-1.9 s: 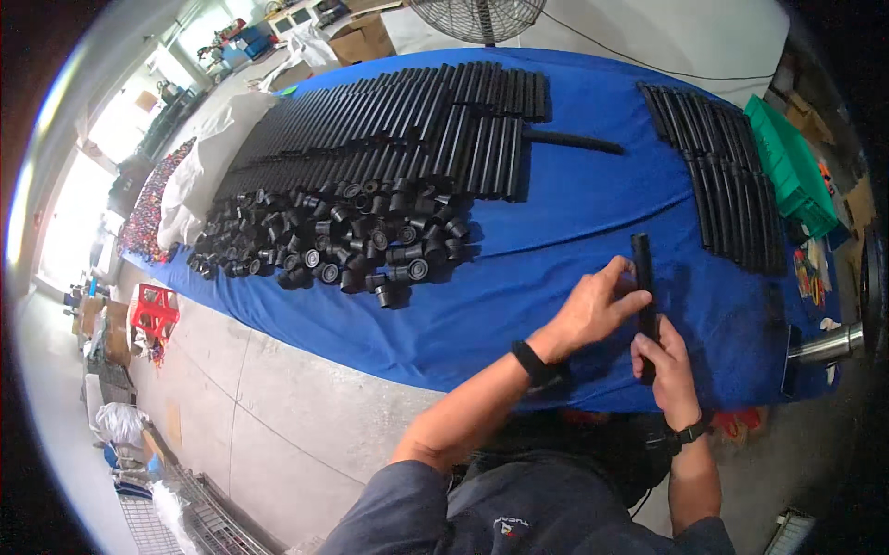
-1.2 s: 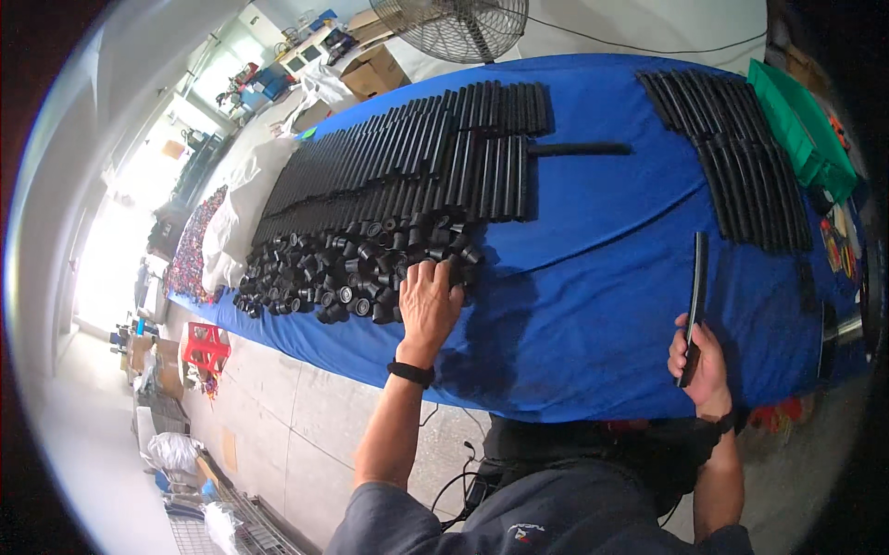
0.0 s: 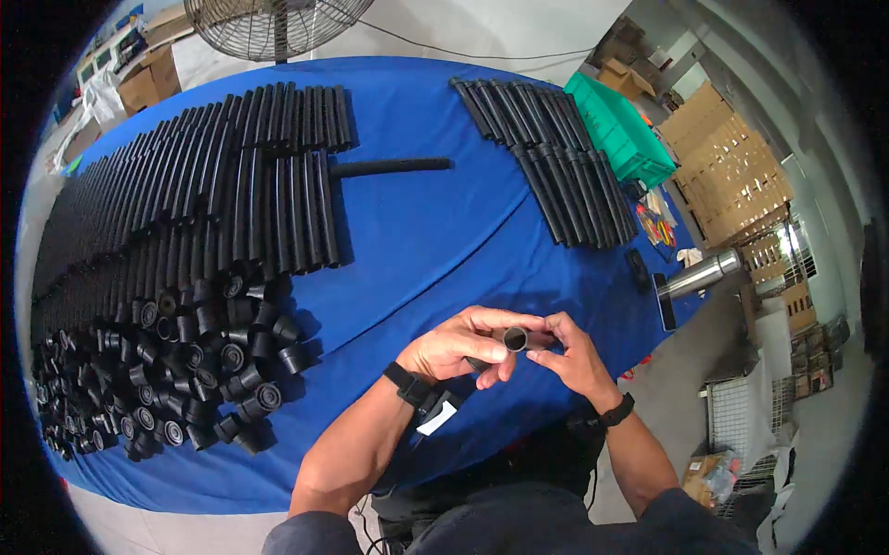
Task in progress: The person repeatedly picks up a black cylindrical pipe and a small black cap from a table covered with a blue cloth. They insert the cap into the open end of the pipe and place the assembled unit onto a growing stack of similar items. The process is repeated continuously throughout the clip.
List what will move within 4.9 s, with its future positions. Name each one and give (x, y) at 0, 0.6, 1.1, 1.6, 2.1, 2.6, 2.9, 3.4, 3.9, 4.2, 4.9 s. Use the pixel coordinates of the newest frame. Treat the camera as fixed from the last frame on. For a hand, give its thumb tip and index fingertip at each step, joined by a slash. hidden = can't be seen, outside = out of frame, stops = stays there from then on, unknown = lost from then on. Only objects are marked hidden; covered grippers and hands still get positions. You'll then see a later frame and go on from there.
black plastic pipe: (535, 340) (536, 324) (532, 342) (488, 348) (480, 346) (492, 335) (479, 349) (473, 347) (474, 357) stops
small black cap: (479, 359) (471, 286) (468, 286) (448, 282) (441, 282) (451, 282) (436, 289) (432, 292) (429, 291) (428, 293) (423, 295)
left hand: (503, 351)/(541, 320) (455, 259)/(478, 259) (447, 256)/(481, 270) (420, 246)/(460, 266) (431, 252)/(450, 273) (395, 246)/(453, 246) (400, 250)/(443, 270) (399, 251)/(440, 274) (397, 250)/(435, 274) (405, 247)/(431, 264) (390, 246)/(421, 264)
right hand: (531, 353)/(539, 330) (541, 357)/(536, 351) (539, 378)/(536, 368) (512, 380)/(498, 382) (499, 380)/(487, 361) (510, 376)/(511, 344) (499, 396)/(488, 366) (491, 396)/(493, 353) (496, 403)/(479, 390) (496, 401)/(483, 375) (510, 393)/(486, 397)

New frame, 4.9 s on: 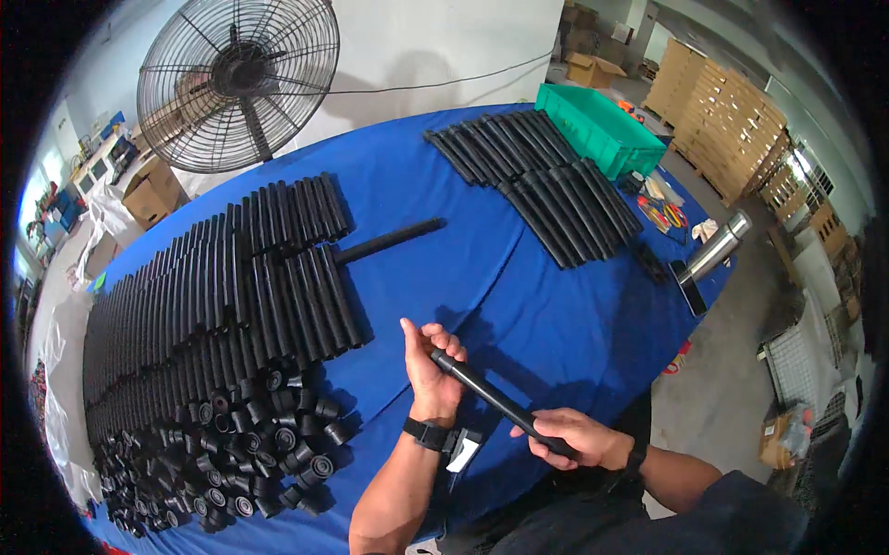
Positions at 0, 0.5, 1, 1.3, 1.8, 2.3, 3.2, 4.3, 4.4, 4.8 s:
black plastic pipe: (501, 404) (490, 392) (515, 391) (567, 236) (451, 175) (444, 171) stops
small black cap: (438, 357) (440, 344) (469, 326) (504, 185) (424, 150) (422, 145) (424, 146) (416, 145) stops
left hand: (401, 319)/(432, 329) (416, 313)/(443, 319) (419, 315)/(460, 307) (440, 314)/(472, 317) (464, 325)/(481, 324) (474, 332)/(487, 328) stops
right hand: (535, 427)/(515, 434) (527, 425)/(521, 437) (538, 431)/(547, 438) (597, 269)/(620, 270) (454, 193)/(469, 190) (449, 173)/(463, 159) (461, 188)/(467, 183) (469, 202)/(463, 182) (469, 199)/(462, 179) (500, 190)/(489, 174)

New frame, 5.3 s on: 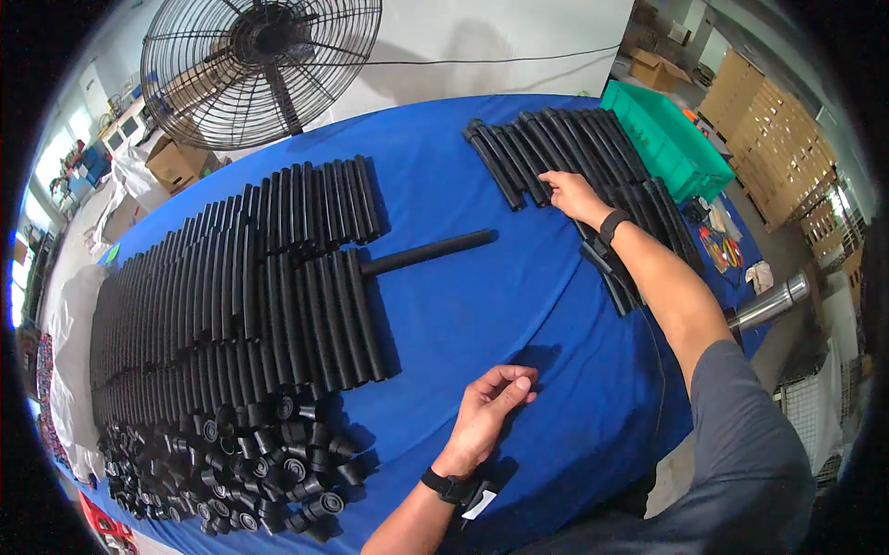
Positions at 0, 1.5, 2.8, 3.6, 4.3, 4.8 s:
black plastic pipe: (495, 171) (484, 169) (450, 175) (496, 167) (498, 165) (496, 175)
small black cap: (471, 133) (462, 133) (428, 138) (476, 131) (478, 135) (472, 138)
left hand: (525, 379)/(532, 372) (520, 380)/(532, 374) (523, 380)/(534, 376) (522, 381)/(535, 376) (535, 373)/(545, 372) (540, 359)/(549, 369)
right hand: (549, 199)/(541, 176) (482, 196)/(478, 177) (488, 178)/(501, 173) (503, 185)/(505, 159) (506, 189)/(505, 165) (487, 261)/(471, 236)

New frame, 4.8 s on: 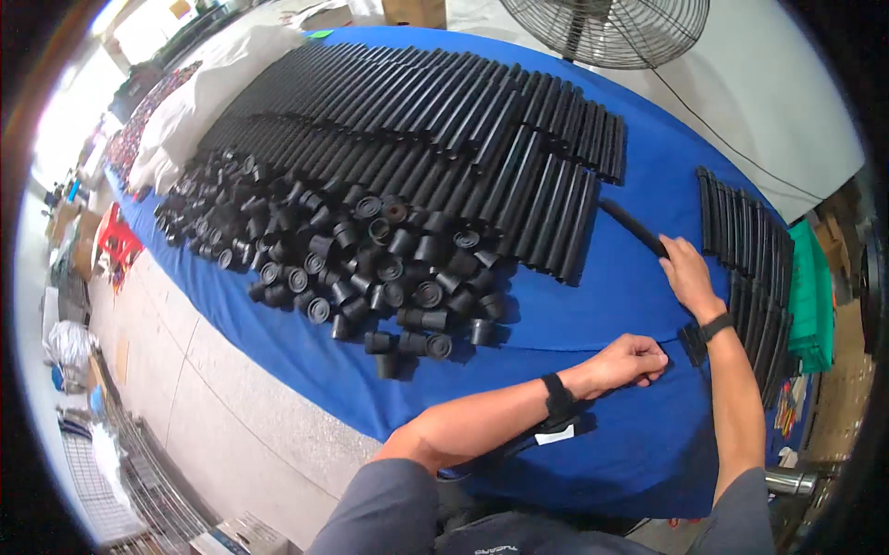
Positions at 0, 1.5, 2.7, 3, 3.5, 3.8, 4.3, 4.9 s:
black plastic pipe: (642, 233) (677, 386) (655, 434) (651, 446) (708, 445) (669, 435) (657, 430) (670, 418)
small black cap: hidden (405, 230) (611, 425) (607, 427) (615, 409) (613, 428) (611, 431) (632, 403)
left hand: (665, 355)/(661, 368) (428, 253)/(401, 238) (637, 425)/(666, 414) (629, 438)/(662, 429) (651, 393)/(654, 413) (646, 430)/(668, 416) (645, 440)/(669, 426) (654, 381)/(672, 376)
right hand: (664, 262)/(666, 236) (678, 394)/(662, 385) (638, 453)/(662, 430) (630, 468)/(648, 449) (684, 445)/(695, 434) (683, 442)/(674, 437) (644, 438)/(670, 425) (647, 451)/(665, 439)

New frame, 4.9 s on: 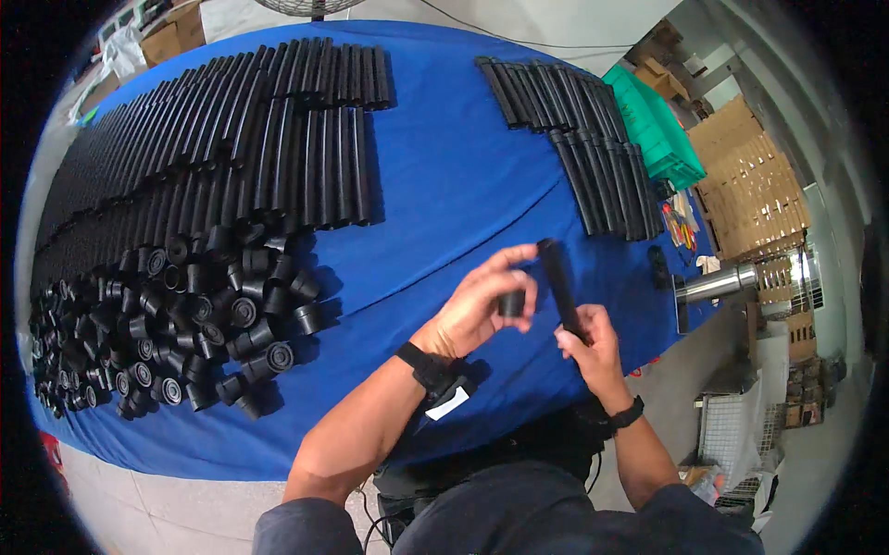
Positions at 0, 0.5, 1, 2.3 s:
black plastic pipe: (563, 294) (554, 327) (539, 340) (501, 323)
small black cap: (511, 302) (501, 279) (465, 258) (460, 264)
left hand: (520, 269)/(537, 255) (490, 245)/(514, 263) (445, 220)/(480, 233) (413, 215)/(472, 222)
right hand: (560, 336)/(572, 316) (566, 351)/(562, 349) (558, 370)/(540, 360) (517, 364)/(521, 333)

